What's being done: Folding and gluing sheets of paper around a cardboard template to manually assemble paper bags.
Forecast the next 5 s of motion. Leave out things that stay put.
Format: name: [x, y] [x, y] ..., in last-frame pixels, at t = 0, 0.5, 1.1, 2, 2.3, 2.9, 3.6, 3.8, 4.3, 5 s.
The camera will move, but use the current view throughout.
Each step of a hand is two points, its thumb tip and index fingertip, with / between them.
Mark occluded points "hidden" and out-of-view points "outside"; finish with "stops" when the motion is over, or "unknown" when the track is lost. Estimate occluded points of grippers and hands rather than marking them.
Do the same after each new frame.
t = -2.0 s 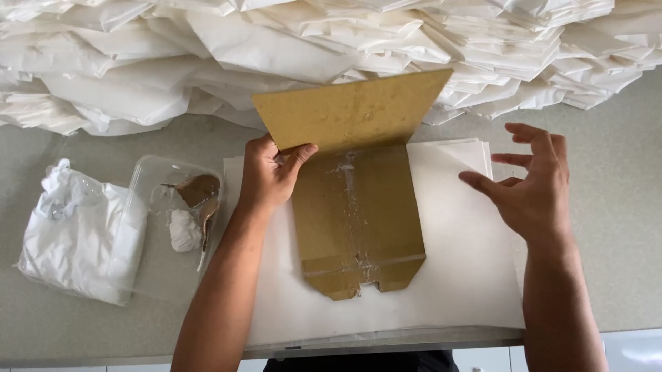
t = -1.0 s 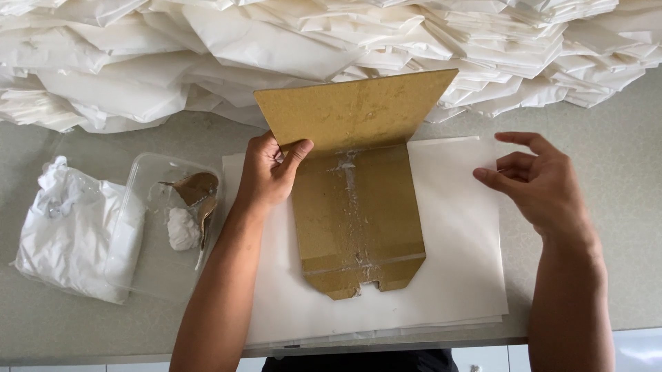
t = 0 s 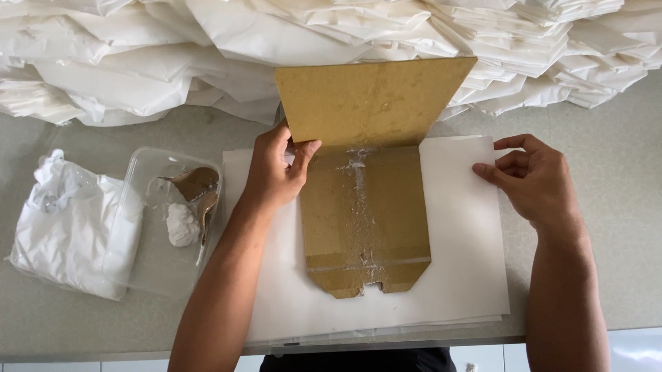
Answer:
gold folded cardboard template: [364, 168] [363, 166] [360, 166] [355, 165] [346, 162] [355, 138] stops
white paper sheet: [464, 231] [464, 231] [464, 230] [420, 238] [402, 255] [392, 259] [394, 243] stops
left hand: [316, 142]/[312, 138] [315, 142]/[312, 137] [315, 141]/[309, 135] [315, 138]/[313, 142] [317, 138]/[310, 146] [326, 154]/[263, 134] [364, 185]/[353, 201] [365, 182]/[354, 200] [364, 182]/[352, 199] [368, 186]/[353, 200]
right hand: [477, 168]/[491, 152] [478, 168]/[491, 160] [479, 164]/[487, 174] [390, 166]/[403, 172] [365, 176]/[372, 174] [361, 166]/[359, 169] [403, 160]/[413, 152] [417, 156]/[427, 154] [421, 161]/[426, 166] [420, 181]/[429, 185]

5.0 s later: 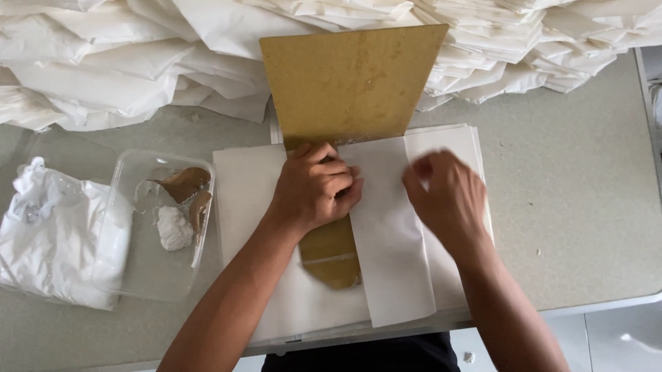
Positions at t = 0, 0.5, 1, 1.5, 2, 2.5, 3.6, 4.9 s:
left hand: [359, 178]/[345, 193] [355, 173]/[343, 192] [357, 172]/[345, 192] [356, 171]/[342, 194] [357, 172]/[345, 192] [357, 175]/[342, 195] [282, 192]/[264, 164] [275, 204]/[249, 159]
right hand: [410, 171]/[419, 174] [416, 217]/[422, 223] [411, 173]/[419, 179] [423, 220]/[424, 224] [424, 226]/[424, 229] [408, 141]/[418, 140] [384, 146]/[392, 139] [384, 143]/[393, 138]

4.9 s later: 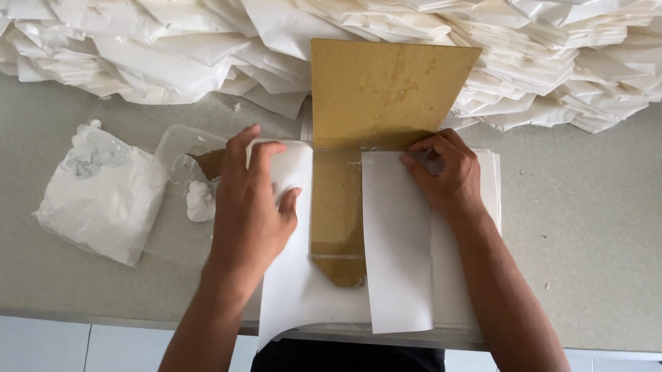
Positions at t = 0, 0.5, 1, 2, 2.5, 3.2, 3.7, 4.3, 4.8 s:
left hand: [294, 194]/[279, 147] [284, 194]/[255, 156] [279, 174]/[268, 152] [359, 179]/[361, 164] [346, 173]/[346, 157] [345, 173]/[345, 157] [347, 172]/[346, 163] stops
right hand: [405, 156]/[414, 152] [406, 158]/[414, 152] [405, 159]/[413, 152] [405, 154]/[409, 153] [404, 160]/[406, 158] [388, 231]/[414, 224] [430, 213]/[455, 210] [414, 273]/[433, 268] [428, 270]/[433, 267]

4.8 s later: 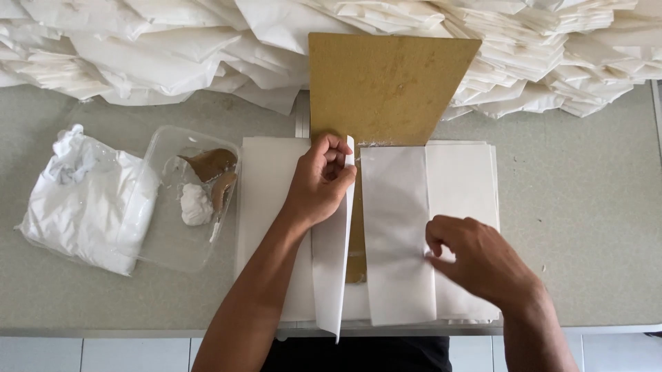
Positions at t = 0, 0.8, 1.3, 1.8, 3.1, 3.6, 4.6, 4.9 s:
white paper sheet: [391, 236] [388, 240] [375, 236] [375, 236] stops
left hand: [349, 170]/[349, 156] [351, 169]/[349, 152] [361, 176]/[365, 157] [369, 179]/[369, 157] [311, 147]/[305, 153] [313, 227]/[306, 231] [314, 248]/[307, 252] [313, 167]/[306, 175]
right hand: [431, 260]/[437, 256] [393, 196]/[391, 170] [391, 196]/[391, 173] [389, 161]/[393, 157] [381, 178]/[379, 165] [380, 178]/[380, 163] stops

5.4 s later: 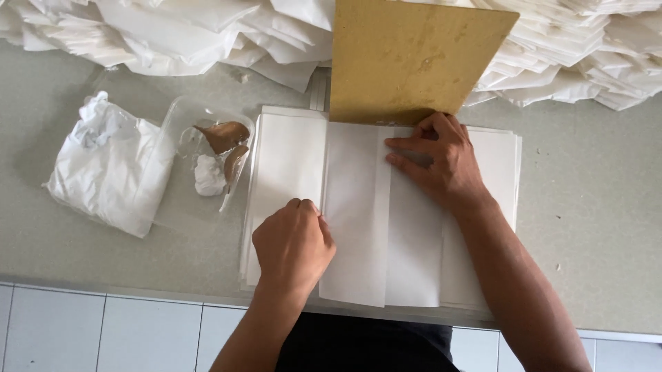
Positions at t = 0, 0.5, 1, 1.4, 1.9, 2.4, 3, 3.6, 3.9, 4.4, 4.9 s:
white paper sheet: [383, 215] [382, 216] [382, 216] [382, 216] [385, 217] [398, 229] [399, 223] [403, 244] [404, 250] [405, 166] [403, 151]
left hand: [315, 219]/[308, 228] [318, 127]/[314, 135] [315, 202]/[309, 211] [360, 161]/[356, 165] [365, 221]/[363, 220] [395, 196]/[380, 159] [328, 179]/[316, 145] [408, 200]/[401, 189] [446, 205]/[418, 190] [427, 231]/[394, 273] [428, 195]/[395, 237]
right hand: [391, 157]/[393, 143] [391, 155]/[393, 143] [394, 155]/[394, 143] [401, 146]/[398, 132] [399, 147]/[398, 132] [402, 142]/[400, 129] [401, 143]/[401, 129] [417, 136]/[409, 127] [412, 204]/[398, 149] [398, 234]/[367, 210] [408, 208]/[387, 171]

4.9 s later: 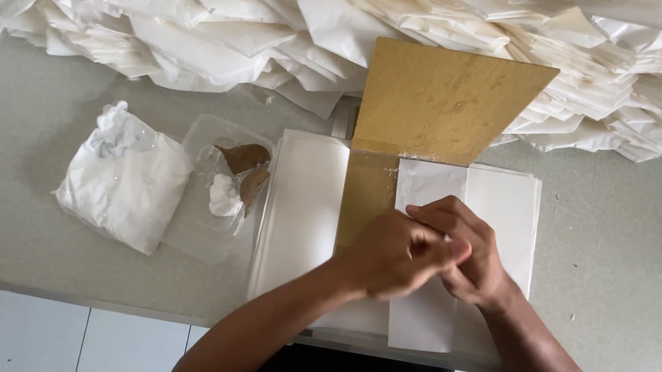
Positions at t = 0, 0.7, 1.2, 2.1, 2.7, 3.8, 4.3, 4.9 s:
white paper sheet: [430, 191] [417, 294] [420, 288] [423, 289] [421, 261] stops
brown cardboard glue spreader: [253, 184] [253, 184] [253, 184] [241, 188] [463, 175] [399, 179] stops
left hand: [464, 249]/[420, 284] [402, 172]/[383, 220] [374, 176]/[376, 180] [379, 183]/[368, 165] [366, 153]/[350, 135] [364, 133]/[355, 139] stops
right hand: [439, 256]/[414, 212] [375, 251]/[383, 193] [277, 192]/[243, 188] [252, 189]/[236, 179] [450, 189]/[453, 176] [410, 183]/[401, 175] [410, 187]/[401, 181] [406, 176]/[395, 176]

